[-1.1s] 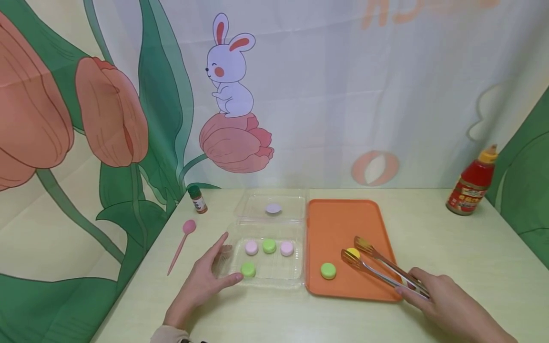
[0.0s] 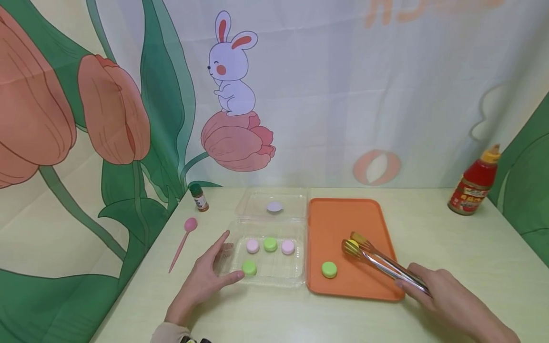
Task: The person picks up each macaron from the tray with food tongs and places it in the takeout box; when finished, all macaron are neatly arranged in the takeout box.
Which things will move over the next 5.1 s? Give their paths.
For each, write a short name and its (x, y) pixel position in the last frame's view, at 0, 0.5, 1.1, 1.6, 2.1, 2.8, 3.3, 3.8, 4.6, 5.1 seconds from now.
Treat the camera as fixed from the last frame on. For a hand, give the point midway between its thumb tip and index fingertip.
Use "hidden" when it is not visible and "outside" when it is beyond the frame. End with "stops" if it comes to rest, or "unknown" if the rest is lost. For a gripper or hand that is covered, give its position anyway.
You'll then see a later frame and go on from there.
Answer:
metal food tongs: (388, 266) (361, 250) (317, 250) (300, 258) (296, 260) (295, 263) (305, 248) (336, 238) (368, 269) (366, 280)
yellow macaron: (352, 247) (325, 232) (283, 241) (268, 255) (267, 261) (267, 264) stops
right hand: (389, 275) (368, 262) (331, 260) (313, 262) (310, 265) (309, 267) (315, 257) (344, 254) (369, 270) (368, 284)

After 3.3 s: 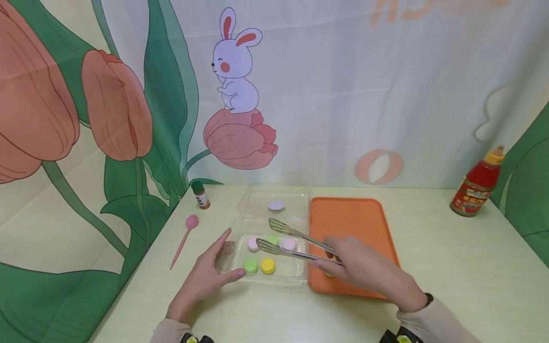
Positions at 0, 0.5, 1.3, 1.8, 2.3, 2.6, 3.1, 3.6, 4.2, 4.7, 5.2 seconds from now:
metal food tongs: (307, 247) (339, 237) (370, 269) (367, 280) (368, 279) (368, 279) (371, 267) (349, 252) (321, 255) (313, 256) (312, 258)
green macaron: (329, 272) (329, 272) (329, 272) (329, 272) (331, 267) (331, 267) (333, 254) (312, 240) (290, 253) (287, 260) (288, 264)
right hand: (317, 256) (347, 253) (371, 270) (370, 283) (372, 286) (373, 287) (377, 279) (361, 262) (336, 259) (326, 258) (323, 261)

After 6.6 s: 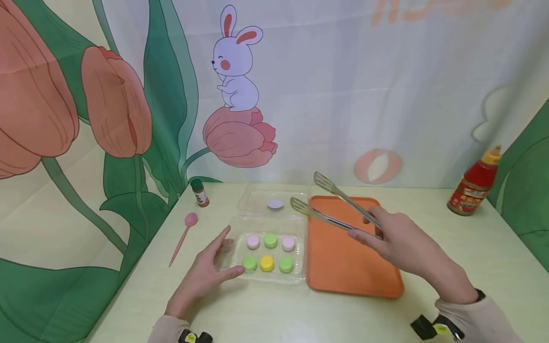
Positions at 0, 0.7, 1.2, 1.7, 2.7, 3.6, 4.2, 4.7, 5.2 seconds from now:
metal food tongs: (343, 211) (422, 210) (440, 232) (438, 243) (439, 245) stops
left hand: (241, 240) (241, 240) (240, 240) (241, 240) (239, 238) (243, 196) (239, 205) (240, 211) (240, 210)
right hand: (351, 225) (413, 221) (433, 233) (432, 243) (431, 237) (367, 194) (319, 201) (308, 212) (306, 215)

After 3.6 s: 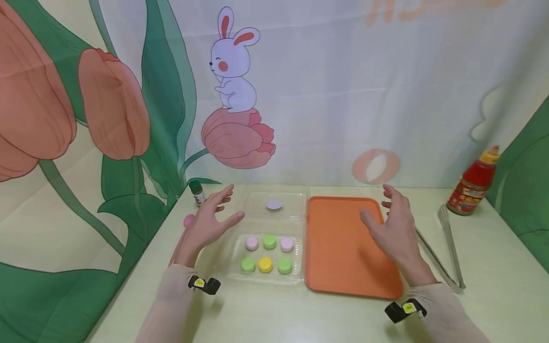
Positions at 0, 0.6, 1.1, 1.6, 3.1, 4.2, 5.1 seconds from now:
left hand: (241, 197) (237, 206) (238, 212) (238, 211) (231, 217) (232, 216) (219, 248)
right hand: (366, 194) (318, 202) (307, 213) (304, 215) (302, 221) (299, 246) (298, 248)

